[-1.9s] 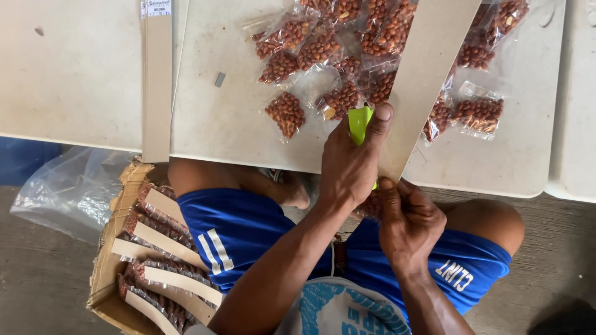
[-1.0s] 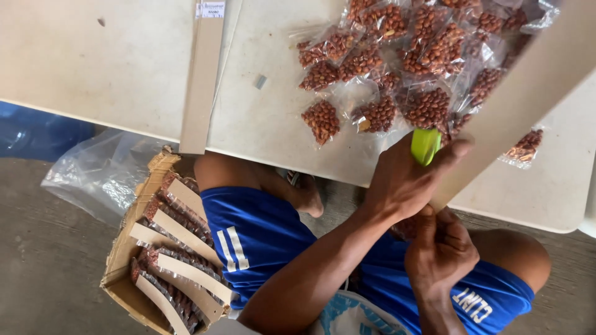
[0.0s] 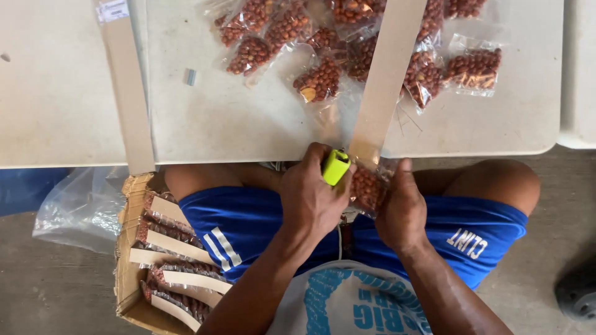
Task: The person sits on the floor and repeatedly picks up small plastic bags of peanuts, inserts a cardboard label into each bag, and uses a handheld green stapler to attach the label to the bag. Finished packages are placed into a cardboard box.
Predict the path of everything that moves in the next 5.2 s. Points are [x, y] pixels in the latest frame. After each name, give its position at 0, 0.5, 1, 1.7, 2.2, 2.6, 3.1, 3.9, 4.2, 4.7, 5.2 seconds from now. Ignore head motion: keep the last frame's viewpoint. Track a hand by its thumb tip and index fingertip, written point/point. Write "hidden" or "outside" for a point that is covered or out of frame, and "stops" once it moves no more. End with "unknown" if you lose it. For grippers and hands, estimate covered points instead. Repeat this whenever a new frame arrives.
green stapler: [335, 167] [341, 158] [318, 137] [351, 102] [352, 105] [293, 83] [285, 83] [346, 157] [342, 154] [338, 154] [302, 127]
labeled cardboard strip: [389, 70] [403, 81] [413, 85] [419, 77] [411, 67] [440, 62] [414, 72] [397, 83] [396, 83] [399, 81] [409, 82]
small bag of peanuts: [366, 187] [367, 196] [370, 191] [368, 192] [372, 192] [379, 183] [375, 191] hidden hidden hidden hidden
small bag of peanuts: [318, 80] [318, 80] [318, 80] [318, 80] [318, 80] [318, 80] [318, 73] [369, 201] [373, 195] [372, 193] [370, 191]
left hand: [354, 169]/[334, 159] [364, 161]/[346, 151] [353, 147]/[336, 134] [393, 99]/[369, 97] [394, 90]/[377, 113] [314, 93]/[300, 73] [310, 100]/[298, 68] [372, 166]/[353, 147] [368, 153]/[352, 144] [369, 151]/[352, 143] [342, 119]/[327, 121]
right hand: [386, 148]/[359, 153] [377, 171]/[378, 184] [389, 169]/[390, 184] [385, 170]/[383, 187] [385, 166]/[375, 175] [402, 171]/[399, 178] [390, 172]/[388, 170] [378, 174]/[382, 184] [384, 168]/[383, 172] [380, 165]/[377, 166] [389, 165]/[386, 171]

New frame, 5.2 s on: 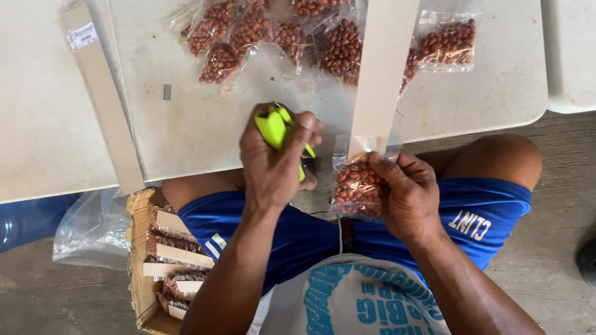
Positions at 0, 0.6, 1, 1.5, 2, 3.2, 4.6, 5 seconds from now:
green stapler: [277, 131] [321, 102] [326, 98] [369, 56] [338, 124] [352, 131] [378, 72] [396, 66]
labeled cardboard strip: [384, 70] [384, 65] [379, 65] [490, 70] [478, 72] [423, 70] [423, 63] [461, 62]
small bag of peanuts: [359, 185] [356, 188] [359, 187] [399, 185] [398, 186] hidden hidden hidden
small bag of peanuts: [340, 47] [340, 47] [340, 47] [367, 91] [397, 141] [382, 177] [379, 177] [390, 176]
left hand: [314, 118]/[302, 122] [352, 84]/[339, 102] [363, 77]/[347, 112] [384, 62]/[360, 42] [389, 126]/[353, 111] [383, 137]/[361, 125] [421, 56]/[399, 87] [439, 66]/[411, 75]
right hand: [375, 157]/[373, 163] [371, 159]/[371, 169] [369, 159]/[366, 170] [439, 158]/[434, 162] [448, 148]/[434, 154] [393, 160]/[387, 160] [389, 158]/[385, 151] [419, 154]/[411, 170]

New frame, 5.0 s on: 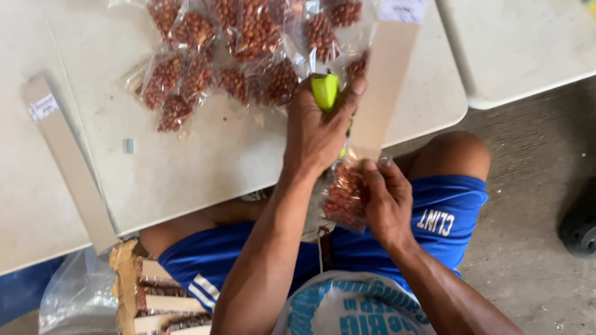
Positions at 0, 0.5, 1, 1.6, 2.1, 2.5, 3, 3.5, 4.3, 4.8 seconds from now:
green stapler: [325, 92] [358, 39] [299, 161] [307, 149] [287, 141] [247, 138] [294, 152] [290, 152] [279, 124] [306, 107]
labeled cardboard strip: [384, 79] [457, 86] [397, 88] [355, 92] [353, 88] [351, 88] [345, 90] [340, 92] [339, 84] [378, 63]
small bag of peanuts: [347, 189] [391, 181] [361, 195] hidden hidden hidden hidden hidden hidden hidden
small bag of peanuts: [319, 35] [338, 97] [362, 174] [338, 190] [335, 188] [333, 187] [336, 190] [329, 190] [330, 202] [339, 208]
left hand: [358, 88]/[341, 97] [338, 51]/[349, 27] [337, 166]/[329, 147] [340, 158]/[314, 149] [323, 146]/[301, 144] [266, 121]/[270, 120] [329, 161]/[303, 147] [327, 159]/[302, 148] [296, 106]/[302, 124] [319, 93]/[322, 115]
right hand: [368, 164]/[365, 179] [420, 159]/[414, 157] [382, 163]/[379, 169] [351, 181]/[344, 178] [342, 185]/[335, 178] [341, 185]/[335, 180] [344, 185]/[333, 176] [339, 164]/[341, 176] [336, 169]/[335, 187] [352, 172]/[352, 183]

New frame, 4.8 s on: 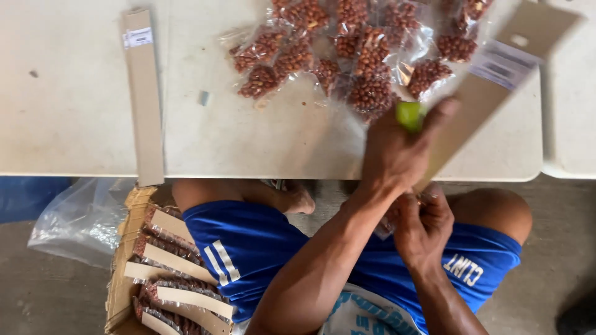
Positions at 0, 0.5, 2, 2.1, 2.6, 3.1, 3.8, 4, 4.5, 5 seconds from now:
green stapler: [409, 115] [389, 43] [392, 176] [393, 176] [386, 175] [380, 174] [370, 171] [370, 170] [366, 120] [360, 125]
labeled cardboard strip: [480, 98] [456, 136] [475, 138] [476, 137] [456, 131] [441, 131] [433, 130] [434, 131] [420, 132] [431, 136]
small bag of peanuts: [372, 50] hidden [421, 206] [422, 206] [417, 206] [410, 205] [401, 206] [399, 206] [386, 207] [393, 208]
left hand: [435, 106]/[416, 128] [376, 57]/[387, 26] [416, 179]/[399, 168] [417, 179]/[399, 168] [421, 180]/[398, 172] [412, 177]/[389, 171] [400, 172]/[383, 167] [399, 171]/[381, 166] [394, 105]/[381, 114] [387, 112]/[376, 106]
right hand: [410, 191]/[406, 202] [415, 197]/[426, 217] [437, 187]/[430, 203] [437, 185]/[429, 201] [431, 183]/[425, 194] [423, 183]/[415, 195] [413, 178]/[411, 190] [409, 179]/[409, 189] [403, 187]/[401, 199] [411, 186]/[406, 189]

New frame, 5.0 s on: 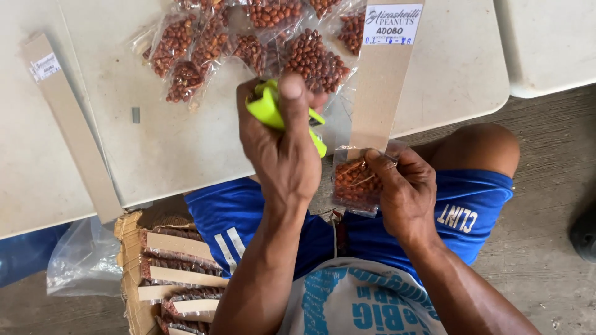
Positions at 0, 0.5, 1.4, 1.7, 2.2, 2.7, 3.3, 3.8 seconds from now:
green stapler: [277, 112] [307, 105] [255, 69] [265, 185] [335, 147] [332, 142] [307, 99] [314, 101]
labeled cardboard strip: [380, 93] [367, 97] [412, 93] [395, 88] [371, 106] [377, 103] [375, 106] [368, 104]
small bag of peanuts: hidden hidden [252, 47] [283, 97] [346, 195] [350, 189] stops
left hand: [297, 91]/[295, 83] [330, 86]/[333, 102] [273, 73]/[248, 64] [286, 167]/[280, 159] [342, 163]/[335, 138] [359, 149]/[335, 133] [342, 93]/[325, 83] [345, 83]/[340, 108]
right hand: [372, 154]/[368, 158] [360, 162]/[356, 166] [388, 154]/[392, 169] [382, 151]/[380, 158] [393, 156]/[350, 170] [363, 161]/[368, 177] [363, 160]/[377, 187] [361, 165]/[371, 190]

